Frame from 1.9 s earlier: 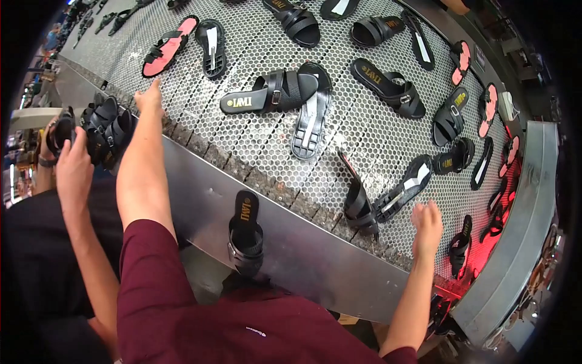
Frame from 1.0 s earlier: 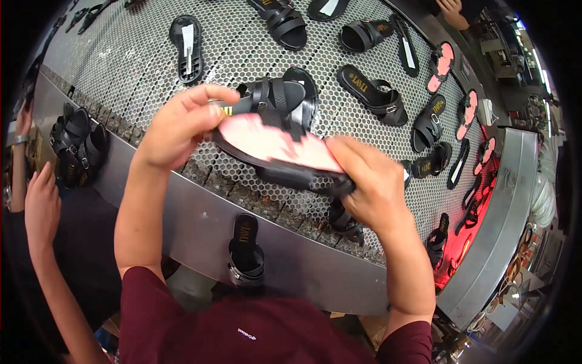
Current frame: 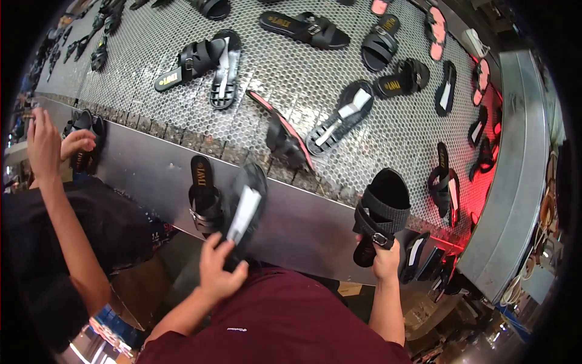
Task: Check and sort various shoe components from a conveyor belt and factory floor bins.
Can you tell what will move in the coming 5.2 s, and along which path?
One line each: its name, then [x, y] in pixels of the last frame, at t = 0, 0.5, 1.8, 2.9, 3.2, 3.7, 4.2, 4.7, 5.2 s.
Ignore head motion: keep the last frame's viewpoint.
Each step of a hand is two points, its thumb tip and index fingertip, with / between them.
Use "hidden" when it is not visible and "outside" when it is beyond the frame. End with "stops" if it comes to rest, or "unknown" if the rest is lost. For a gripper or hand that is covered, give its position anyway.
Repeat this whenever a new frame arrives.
black buckled sandal upper with pink underside: [380, 217] [375, 234] [323, 227] [333, 232] [330, 235] [336, 245] [345, 236] [354, 239] [359, 244]
black outsole with white strip: [244, 214] [320, 227] [344, 234] [349, 237] [346, 240] [356, 244] [361, 237] [369, 245] [374, 249]
left hand: [242, 265]/[229, 242] [310, 240]/[305, 213] [356, 217]/[356, 188] [363, 223]/[361, 212] [357, 225]/[353, 218] [359, 235]/[357, 228] [362, 258]/[378, 240] [374, 259]/[392, 243] [377, 261]/[393, 244]
right hand: [374, 235]/[367, 227] [378, 254]/[375, 249] [345, 251]/[344, 250] [351, 254]/[352, 253] [353, 257]/[352, 254] [361, 260]/[361, 257] [380, 249]/[378, 250] [382, 257]/[398, 238] [384, 267]/[394, 240]

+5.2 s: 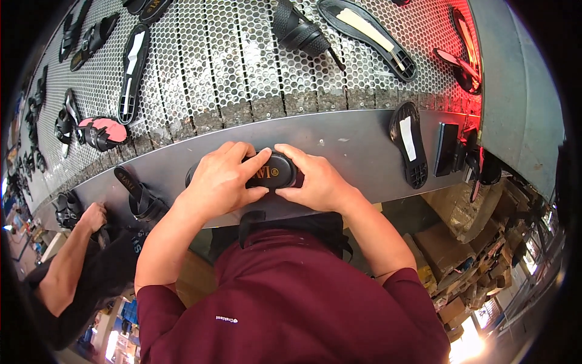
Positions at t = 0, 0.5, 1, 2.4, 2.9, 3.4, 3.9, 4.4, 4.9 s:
black buckled sandal upper with pink underside: [244, 173] [251, 167] [274, 173] [288, 10] outside stops
black outsole with white strip: [244, 175] [251, 168] [273, 175] [284, 15] hidden hidden hidden hidden hidden
black buckled sandal upper with pink underside: [64, 130] [64, 130] [64, 130] [64, 130] [69, 125] [45, 97] [257, 81] [292, 119] [372, 135]
black outsole with white strip: [73, 113] [73, 113] [73, 113] [73, 113] [73, 113] [73, 113] [76, 115] [91, 109] [309, 150]
left hand: [256, 189]/[266, 154] [270, 185]/[281, 149] [281, 169]/[276, 155] [205, 97]/[197, 83] [74, 125]/[65, 141] [42, 121]/[50, 114] [84, 112]/[72, 116] [98, 122]/[80, 114] [315, 179]/[292, 152]
right hand: [282, 192]/[279, 146] [291, 164]/[289, 142] [311, 153]/[307, 121] [312, 66]/[308, 38] outside [84, 118]/[50, 69] [293, 120]/[283, 92] [317, 148]/[307, 124] [377, 161]/[370, 146]

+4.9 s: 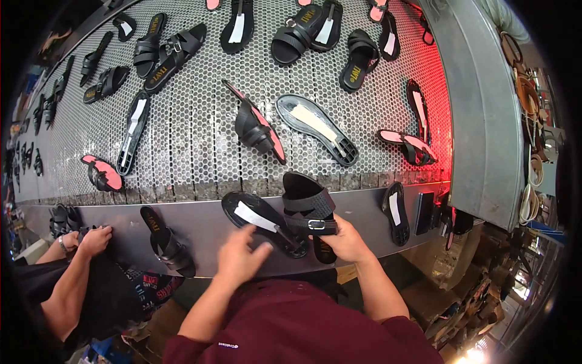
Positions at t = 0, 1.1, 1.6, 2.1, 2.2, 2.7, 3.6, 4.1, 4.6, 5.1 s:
black buckled sandal upper with pink underside: [309, 214] [307, 226] [311, 225] [316, 225] [317, 225] [319, 229] [336, 226] [322, 225] [339, 226] [353, 226]
black outsole with white strip: [264, 224] [283, 220] [303, 228] [305, 228] [306, 229] [306, 231] [320, 230] [306, 228] [316, 230] [327, 231]
left hand: [266, 247]/[249, 224] [260, 207]/[270, 180] [295, 208]/[292, 181] [301, 208]/[298, 184] [303, 209]/[300, 186] [302, 209]/[299, 198] [304, 217]/[300, 219] [272, 236]/[260, 227] [340, 244]/[358, 222] [346, 245]/[362, 218]
right hand: [317, 234]/[312, 221] [315, 236]/[310, 233] [318, 237]/[315, 237] [322, 237]/[318, 237] [322, 238]/[318, 238] [324, 243]/[322, 242] [339, 234]/[337, 233] [350, 232]/[352, 236] [355, 243]/[362, 220] [360, 245]/[360, 215]

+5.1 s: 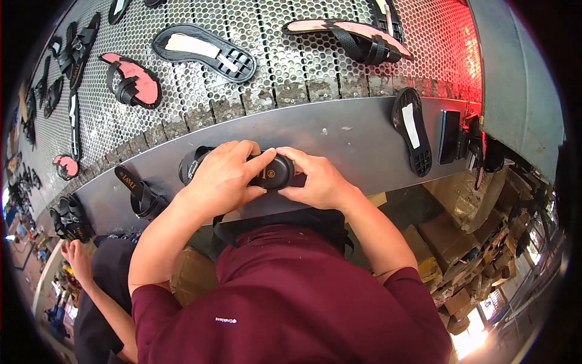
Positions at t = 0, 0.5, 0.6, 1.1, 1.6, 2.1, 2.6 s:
black buckled sandal upper with pink underside: [236, 169] [244, 168] [245, 167] [268, 178] [291, 154] [306, 137] [338, 25]
black outsole with white strip: [236, 171] [244, 169] [246, 168] [270, 179] [293, 155] [306, 138] [325, 24]
left hand: [256, 191]/[273, 153] [263, 190]/[282, 151] [265, 188]/[284, 150] [282, 177]/[284, 130] [282, 129]/[283, 138] [274, 189]/[277, 149] [220, 97]/[213, 82]
right hand: [285, 190]/[280, 147] [291, 190]/[285, 148] [292, 190]/[286, 146] [310, 163]/[304, 140] [293, 164]/[285, 156] [306, 144]/[295, 140] [345, 67]/[335, 49]

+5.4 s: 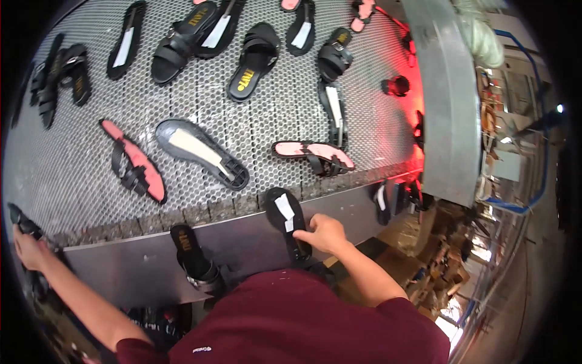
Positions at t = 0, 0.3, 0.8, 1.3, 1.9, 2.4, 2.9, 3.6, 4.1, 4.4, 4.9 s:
black outsole with white strip: [288, 223] [306, 214] [294, 223] [297, 216] [318, 231] [322, 230] [323, 229] [327, 224] [337, 228] [337, 223] [338, 222]
black buckled sandal upper with pink underside: hidden [251, 225] [361, 217] [341, 224] [340, 228] [344, 227] [346, 225] [347, 221] [358, 226] [357, 220] [367, 218]
right hand: [296, 239]/[312, 228] [284, 270]/[288, 206] [346, 234]/[342, 222] [329, 238]/[323, 232] [325, 240]/[322, 239] [328, 238]/[324, 236] [329, 237]/[324, 235] [338, 230]/[332, 228] [346, 233]/[343, 230] [356, 226]/[352, 222] [361, 230]/[357, 214]

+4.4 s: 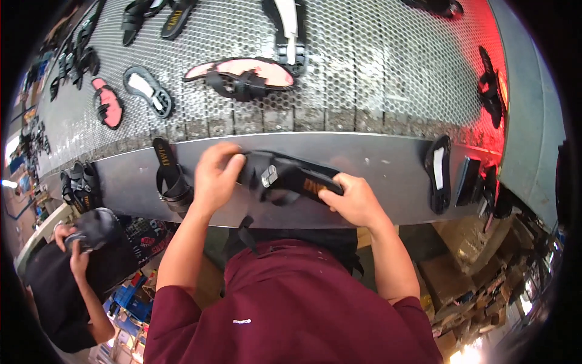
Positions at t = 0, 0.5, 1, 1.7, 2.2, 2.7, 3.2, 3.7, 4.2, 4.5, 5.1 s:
black outsole with white strip: [286, 179] [296, 180] [317, 184] [343, 184] [361, 185] [371, 180] [386, 178] [403, 167] [400, 119] outside outside
black buckled sandal upper with pink underside: [286, 178] [296, 179] [317, 182] [344, 182] [362, 183] [371, 178] [387, 177] [404, 165] [400, 116] outside outside
black cross-strap sandal upper with pink underside: [106, 103] [106, 103] [106, 103] [106, 103] [106, 103] [106, 103] [106, 103] [106, 103] [106, 103] [106, 103] [114, 73]
left hand: [245, 164]/[242, 157] [325, 198]/[341, 175] [321, 204]/[346, 175] [331, 204]/[353, 173] [347, 204]/[366, 169] [357, 169]/[349, 166] [371, 156]/[367, 160] [353, 200]/[353, 180] [380, 152]/[380, 142] [243, 26]/[218, 22] [101, 109]/[104, 108]
right hand: [322, 196]/[329, 190] [332, 206]/[340, 179] [342, 205]/[347, 168] [353, 207]/[358, 171] [369, 186]/[370, 170] [379, 176]/[372, 163] [376, 174]/[368, 178] [388, 170]/[377, 162] [424, 138]/[401, 128] [395, 149]/[389, 129] [290, 90]/[287, 28]

